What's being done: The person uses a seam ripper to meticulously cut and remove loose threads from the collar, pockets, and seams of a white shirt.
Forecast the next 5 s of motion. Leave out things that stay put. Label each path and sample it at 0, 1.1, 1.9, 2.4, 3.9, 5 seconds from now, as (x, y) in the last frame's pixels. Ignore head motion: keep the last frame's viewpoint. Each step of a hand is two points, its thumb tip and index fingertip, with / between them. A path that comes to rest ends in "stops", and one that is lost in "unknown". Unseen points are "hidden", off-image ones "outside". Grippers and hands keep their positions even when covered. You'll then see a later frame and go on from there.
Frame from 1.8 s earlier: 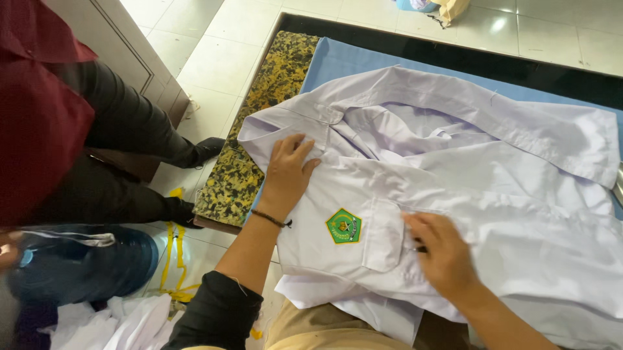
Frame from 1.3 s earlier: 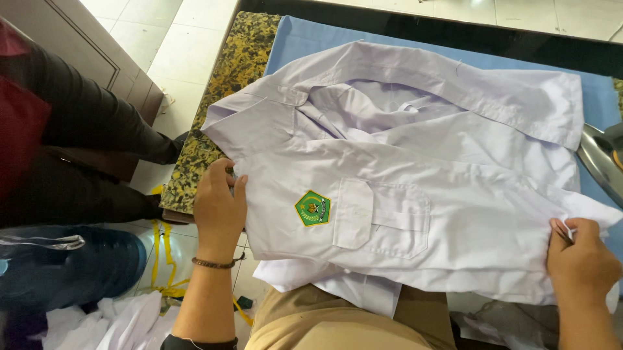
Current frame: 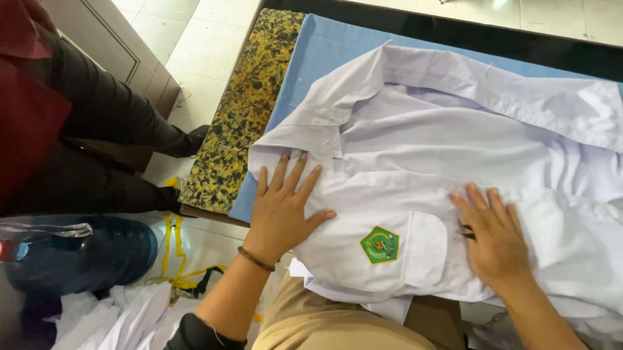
white shirt with green badge: (448, 180) (453, 187) (451, 187) (454, 187) (436, 187) (444, 188)
small black thread snips: (468, 231) (457, 225) (357, 175) (358, 174) (365, 189) (344, 276)
left hand: (336, 210)/(320, 168) (340, 172)/(338, 175) (341, 164)/(336, 165) (347, 164)/(341, 165) (277, 193)/(275, 197) (309, 178)/(297, 151)
right hand: (473, 226)/(462, 193) (453, 218)/(447, 206) (357, 179)/(366, 174) (360, 176)/(368, 176) (353, 187)/(358, 183) (349, 277)/(323, 263)

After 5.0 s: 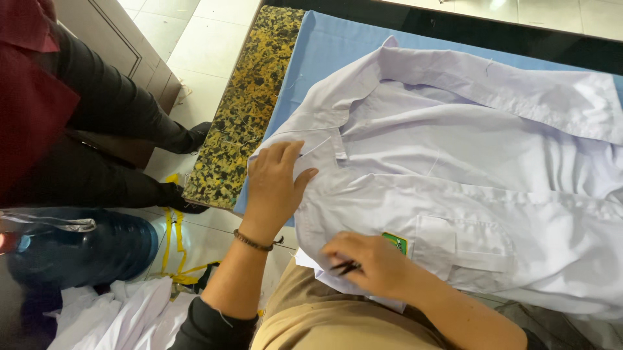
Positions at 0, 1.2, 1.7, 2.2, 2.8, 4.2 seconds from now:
white shirt with green badge: (443, 180) (459, 179) (466, 179) (469, 180) (470, 179) (475, 183)
small black thread snips: (347, 266) (413, 181) (413, 221) (404, 221) (408, 218) (409, 228)
left hand: (312, 172)/(300, 145) (356, 204)/(362, 205) (363, 212)/(375, 212) (361, 212)/(375, 208) (364, 218)/(379, 215) (368, 225)/(378, 220)
right hand: (352, 267)/(326, 254) (385, 179)/(385, 184) (402, 215)/(399, 210) (396, 219)/(395, 215) (398, 220)/(396, 216) (399, 223)/(395, 228)

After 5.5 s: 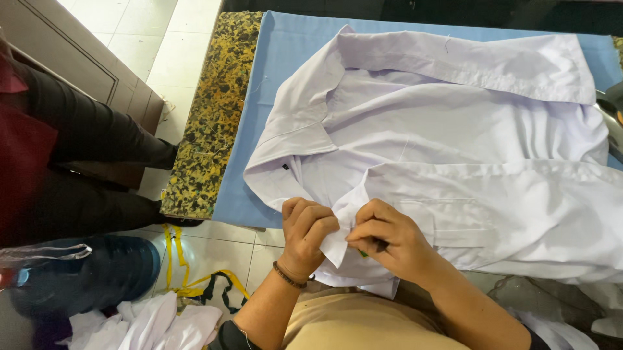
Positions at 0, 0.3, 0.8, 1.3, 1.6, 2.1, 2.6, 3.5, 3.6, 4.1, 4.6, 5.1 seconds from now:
white shirt with green badge: (433, 163) (434, 163) (439, 162) (428, 163) (411, 168) (374, 166) (409, 168) (404, 163) (406, 163) (404, 163) (403, 163) (413, 165)
small black thread snips: (378, 243) (425, 215) (377, 226) (485, 168) (561, 170) (610, 179) (620, 210) (556, 232) (545, 239) (530, 237) (553, 240) (537, 263)
left hand: (342, 216)/(336, 227) (338, 215)/(335, 227) (338, 215)/(341, 214) (257, 174)/(252, 171) (197, 159)/(190, 155) (168, 138)/(174, 140) (383, 188)/(386, 133) (511, 229)/(511, 222) (513, 228)/(515, 221) (500, 228)/(512, 222) (507, 229)/(513, 223) (470, 175)/(466, 169)
right hand: (349, 238)/(350, 243) (398, 217)/(400, 237) (359, 217)/(350, 205) (459, 188)/(461, 185) (527, 186)/(530, 189) (567, 187)/(569, 179) (561, 209)/(572, 210) (558, 235)/(554, 205) (535, 239)/(546, 217) (526, 235)/(533, 231) (536, 232)/(544, 228) (515, 243)/(528, 241)

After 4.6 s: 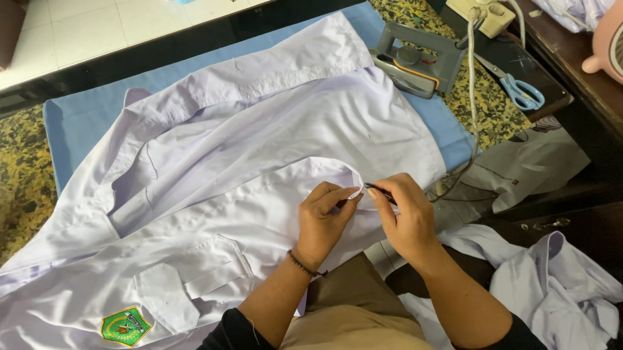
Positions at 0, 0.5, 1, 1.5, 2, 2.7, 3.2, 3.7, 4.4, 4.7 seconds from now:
small black thread snips: (381, 192) (389, 212) (432, 191) (414, 165) (403, 143) (464, 141) (381, 148) (445, 173) (439, 191) (400, 213)
left hand: (357, 196)/(357, 190) (298, 172)/(295, 167) (94, 178)/(92, 185) (189, 190)/(153, 175) (311, 240)/(276, 184) (298, 199)/(283, 175) (277, 178)/(272, 173) (287, 228)/(287, 227) (349, 194)/(347, 175) (346, 183)/(343, 176)
right hand: (366, 193)/(370, 186) (368, 205)/(374, 199) (402, 195)/(407, 187) (387, 147)/(388, 137) (379, 141)/(380, 141) (438, 135)/(437, 143) (365, 152)/(365, 147) (411, 170)/(409, 171) (410, 186)/(406, 200) (371, 218)/(381, 223)

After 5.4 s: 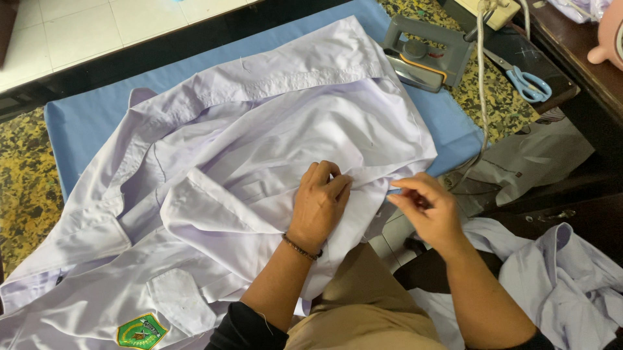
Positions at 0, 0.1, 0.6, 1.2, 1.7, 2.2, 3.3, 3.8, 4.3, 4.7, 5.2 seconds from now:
small black thread snips: (419, 199) (395, 194) (382, 181) (360, 182) (360, 176) (371, 173) (366, 182) (367, 182) (393, 193) (415, 188) (464, 170)
left hand: (347, 183)/(348, 182) (345, 181)/(345, 181) (336, 169)/(334, 173) (337, 171)/(337, 175) (328, 166)/(329, 170) (348, 182)/(350, 175) (348, 174)/(345, 177) (347, 174)/(344, 176) (354, 198)/(351, 176) (356, 195)/(351, 179) (352, 194)/(351, 185)
right hand: (391, 193)/(395, 184) (380, 185)/(378, 169) (379, 183)/(373, 163) (355, 188)/(358, 179) (354, 177)/(361, 173) (366, 174)/(363, 170) (361, 184)/(362, 180) (360, 183)/(362, 180) (378, 193)/(381, 190) (389, 188)/(394, 179) (438, 159)/(431, 170)

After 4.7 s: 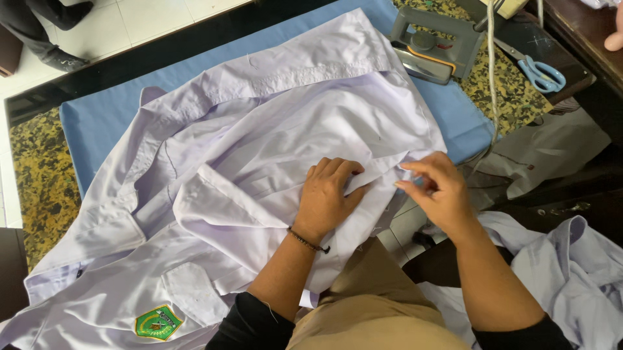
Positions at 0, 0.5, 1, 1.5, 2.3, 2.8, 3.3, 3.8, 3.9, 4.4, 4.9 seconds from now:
white shirt with green badge: (251, 180) (250, 179) (252, 178) (250, 174) (244, 175) (246, 177) (248, 177) (246, 176) (245, 177) (249, 176) (265, 173)
small black thread snips: (424, 182) (474, 163) (447, 166) (435, 162) (420, 155) (398, 164) (372, 185) (390, 171) (377, 174) (431, 176) (457, 167)
left hand: (365, 189)/(360, 173) (361, 188)/(359, 179) (358, 184)/(357, 179) (355, 167)/(356, 168) (326, 172)/(339, 155) (365, 177)/(365, 178) (352, 172)/(354, 176) (348, 166)/(351, 173) (346, 165)/(350, 171) (357, 185)/(344, 152) (401, 267)/(409, 251)
right hand: (398, 182)/(403, 172) (448, 153)/(441, 163) (423, 156)/(421, 153) (413, 149)/(416, 139) (387, 153)/(390, 152) (373, 162)/(372, 155) (364, 184)/(366, 180) (354, 190)/(364, 159) (347, 184)/(356, 165) (400, 170)/(403, 170) (438, 160)/(438, 160)

